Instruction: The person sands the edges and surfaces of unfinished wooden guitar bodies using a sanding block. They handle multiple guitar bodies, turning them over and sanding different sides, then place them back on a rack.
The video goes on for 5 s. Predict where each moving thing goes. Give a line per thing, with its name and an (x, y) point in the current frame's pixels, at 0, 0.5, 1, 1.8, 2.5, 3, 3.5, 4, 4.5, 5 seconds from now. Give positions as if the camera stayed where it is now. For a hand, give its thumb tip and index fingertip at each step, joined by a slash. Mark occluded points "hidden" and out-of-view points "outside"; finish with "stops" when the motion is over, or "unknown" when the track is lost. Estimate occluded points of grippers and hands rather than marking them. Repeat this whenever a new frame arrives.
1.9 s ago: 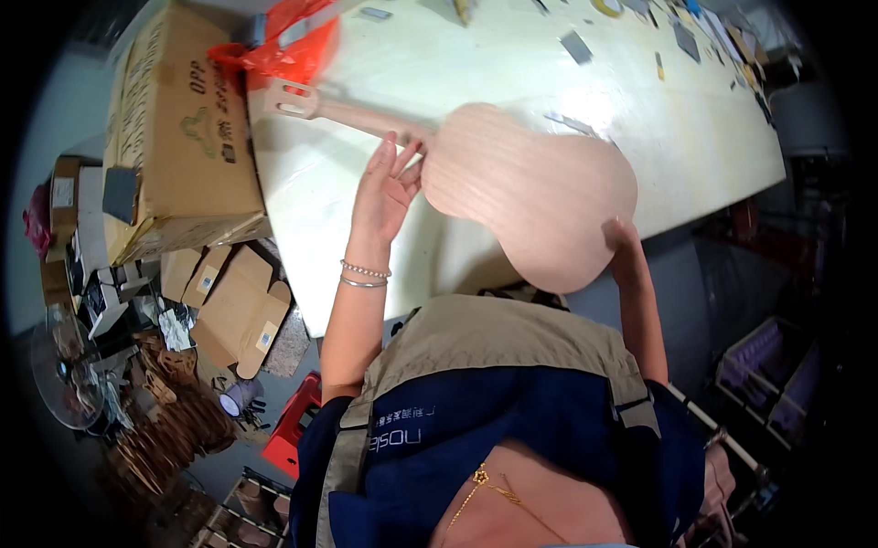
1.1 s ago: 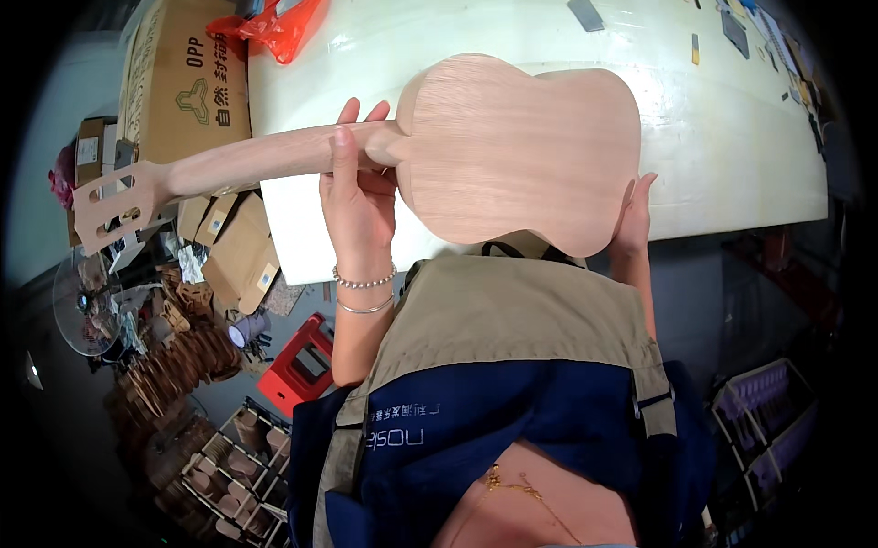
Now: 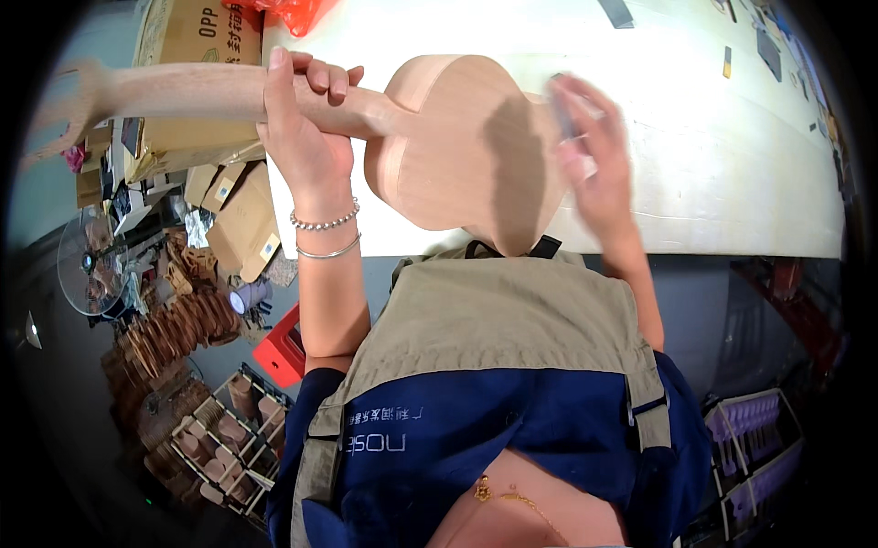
unfinished wooden ukulele: (453, 144) (440, 121) (441, 140) (452, 152) (448, 141) (443, 130) (440, 134) (438, 136) (423, 148) (446, 129)
gray sanding block: (565, 121) (453, 130) (488, 72) (667, 156) stops
left hand: (278, 55)/(307, 62) (296, 41)/(315, 62) (293, 51)/(312, 73) (251, 168)/(290, 147) (245, 175)/(277, 166) (245, 166)/(279, 148) (222, 169)/(264, 141) (200, 187)/(237, 146) (184, 201)/(221, 143) (175, 174)/(236, 107)
right hand: (565, 137)/(568, 88) (454, 162)/(439, 116) (499, 113)/(496, 62) (679, 171)/(625, 119) (683, 168)/(614, 102) (697, 153)/(600, 88) (699, 149)/(612, 93) (715, 164)/(631, 85) (713, 161)/(652, 92) (704, 152)/(651, 94)

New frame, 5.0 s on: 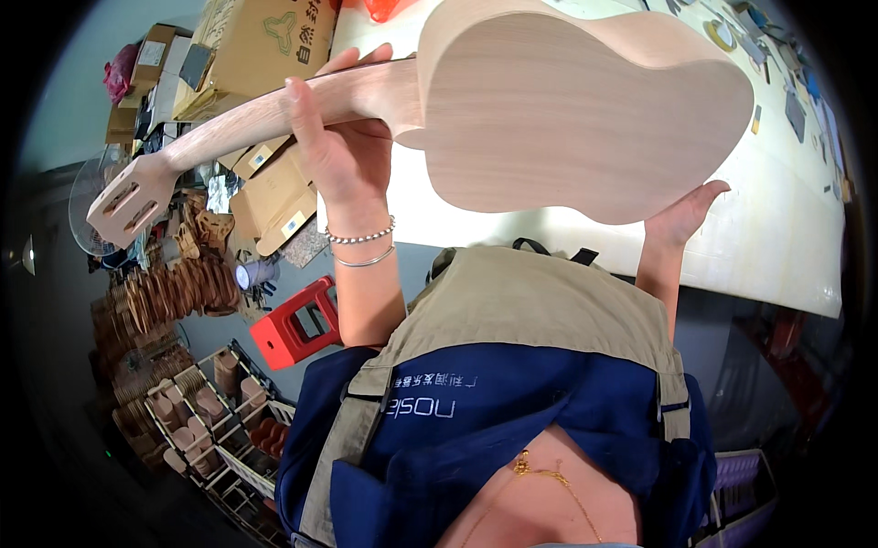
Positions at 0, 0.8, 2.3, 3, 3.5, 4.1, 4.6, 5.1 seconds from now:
unfinished wooden ukulele: (535, 123) (530, 149) (584, 139) (549, 130) (552, 135) (503, 138) (488, 132) (507, 127)
left hand: (278, 88)/(351, 52) (334, 80)/(319, 39) (428, 65)/(368, 10) (287, 77)/(348, 11) (310, 88)/(382, 40) (403, 59)/(399, 36) (431, 46)/(425, 35) (510, 95)/(510, 84)
right hand: (730, 186)/(690, 133) (653, 174)/(671, 146) (676, 186)/(650, 149) (672, 193)/(626, 170) (641, 208)/(594, 201) (627, 177)/(582, 171) (641, 188)/(595, 178) (654, 235)/(632, 212)

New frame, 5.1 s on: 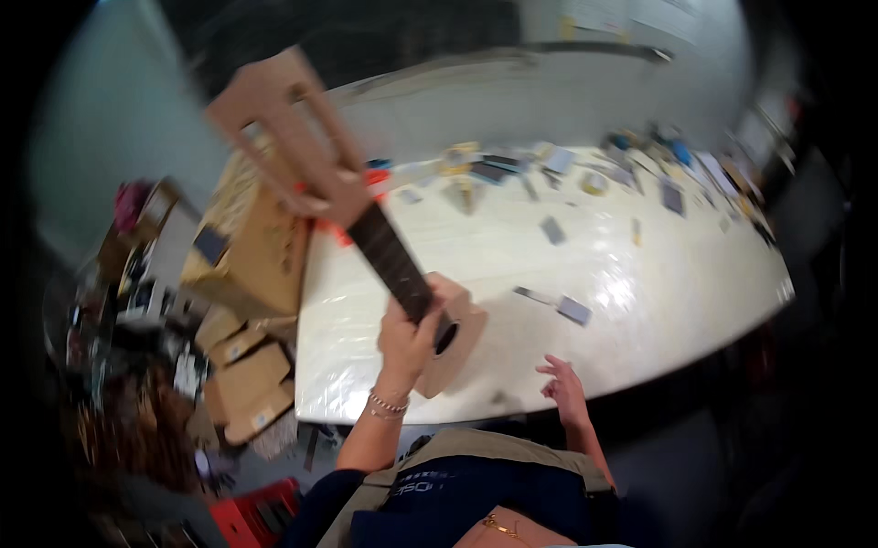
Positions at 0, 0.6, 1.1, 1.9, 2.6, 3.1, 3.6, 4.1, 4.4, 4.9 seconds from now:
unfinished wooden ukulele: (439, 329) (582, 495) hidden hidden hidden hidden hidden hidden hidden hidden
unfinished wooden ukulele: hidden hidden hidden hidden hidden outside (506, 393) (442, 333) (449, 326) (461, 327)
left hand: (434, 300)/(433, 293) (559, 522)/(609, 520) outside outside/(702, 544) outside/(690, 540) outside/(697, 514) (329, 371)/(360, 380) (264, 372)/(281, 366) (320, 342)/(336, 328) (322, 342)/(340, 319)
right hand: (565, 362)/(545, 358) (607, 539)/outside unknown

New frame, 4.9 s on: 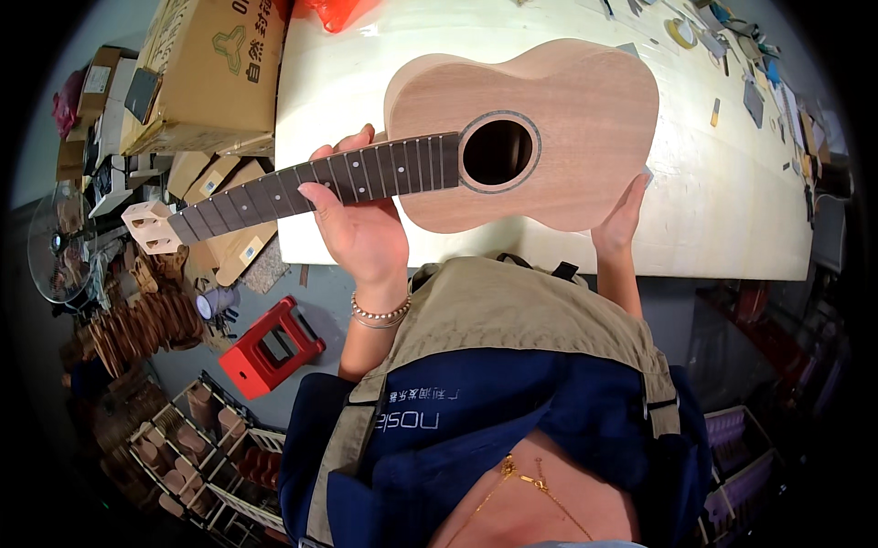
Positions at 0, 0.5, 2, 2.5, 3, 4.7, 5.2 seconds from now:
unfinished wooden ukulele: (505, 144) (478, 143) (469, 182) (483, 154) (524, 133) (472, 115) (434, 143)
left hand: (298, 192)/(327, 144) (276, 207)/(301, 164) (269, 171)/(306, 135) (305, 173)/(286, 120) (378, 169)/(305, 88) (344, 132)/(305, 116) (266, 196)/(277, 172)
right hand: (646, 176)/(622, 146) (660, 192)/(621, 148) (634, 175)/(606, 172) (616, 189)/(599, 163) (563, 196)/(569, 174) (573, 204)/(583, 182) (560, 213)/(599, 157)

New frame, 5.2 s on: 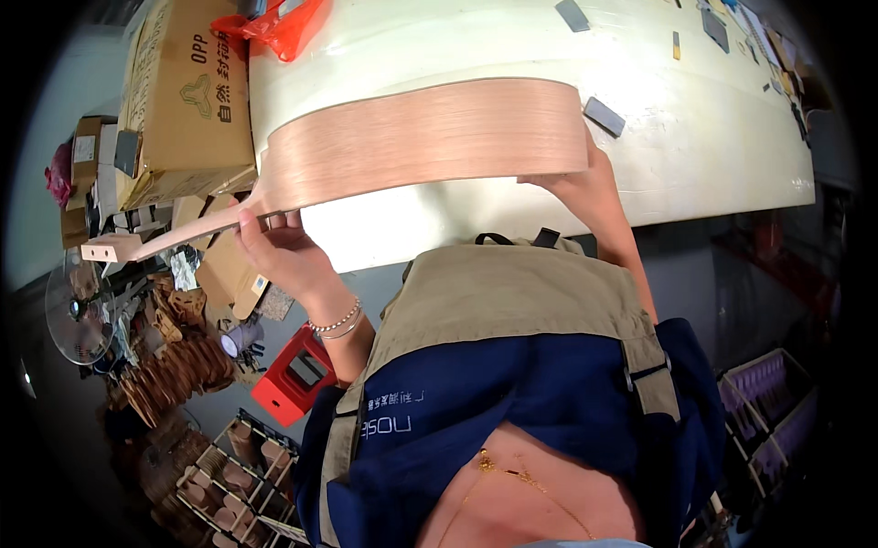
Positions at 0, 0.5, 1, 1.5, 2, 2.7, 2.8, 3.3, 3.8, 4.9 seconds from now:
unfinished wooden ukulele: (398, 140) (323, 186) (335, 196) (357, 204) (408, 78) (423, 60) (416, 61) (304, 195) (340, 201) (337, 180)
left hand: (239, 214)/(249, 193) (266, 228)/(273, 226) (257, 240)/(264, 215) (256, 224)/(259, 218) (155, 209)/(155, 184) (122, 187)/(123, 172) (120, 207)/(116, 183) (196, 213)/(204, 201) (230, 237)/(238, 225) (216, 232)/(253, 177)
right hand: (519, 173)/(549, 111) (452, 227)/(449, 83) (497, 175)/(453, 106) (469, 179)/(477, 113) (497, 167)/(492, 110) (437, 167)/(453, 106) (437, 166)/(447, 105) (428, 160)/(449, 113) (448, 178)/(439, 145) (430, 186)/(426, 104)

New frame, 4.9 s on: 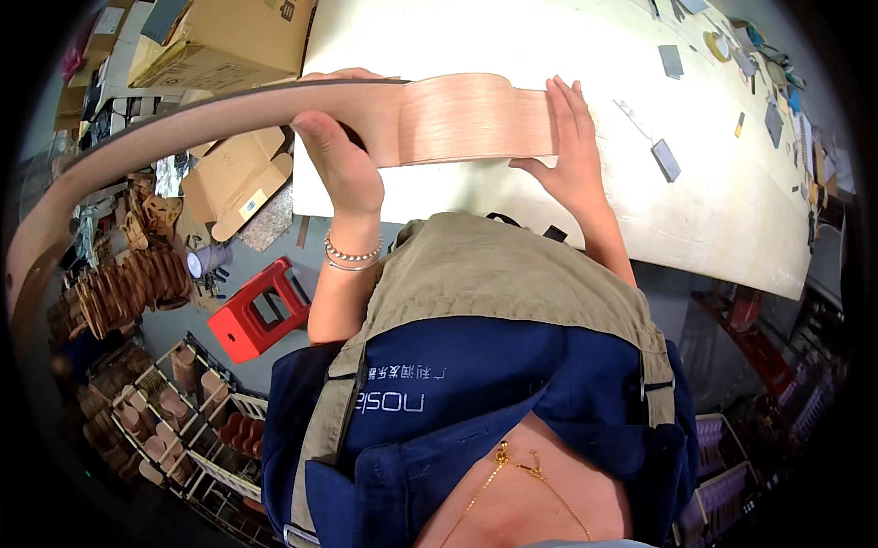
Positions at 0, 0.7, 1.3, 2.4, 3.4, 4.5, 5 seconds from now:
unfinished wooden ukulele: (446, 121) (505, 99) (441, 106) (436, 112) (456, 104) (476, 67) (517, 100)
left hand: (289, 125)/(349, 76) (396, 57)/(439, 23) (353, 79)/(347, 46) (256, 134)/(277, 110) (251, 127)/(296, 76) (312, 150)/(293, 88) (441, 144)/(428, 124)
right hand: (513, 163)/(551, 84) (500, 160)/(551, 78) (499, 145)/(562, 68) (630, 153)/(578, 91) (647, 150)/(599, 107) (607, 149)/(625, 133) (665, 168)/(662, 155)

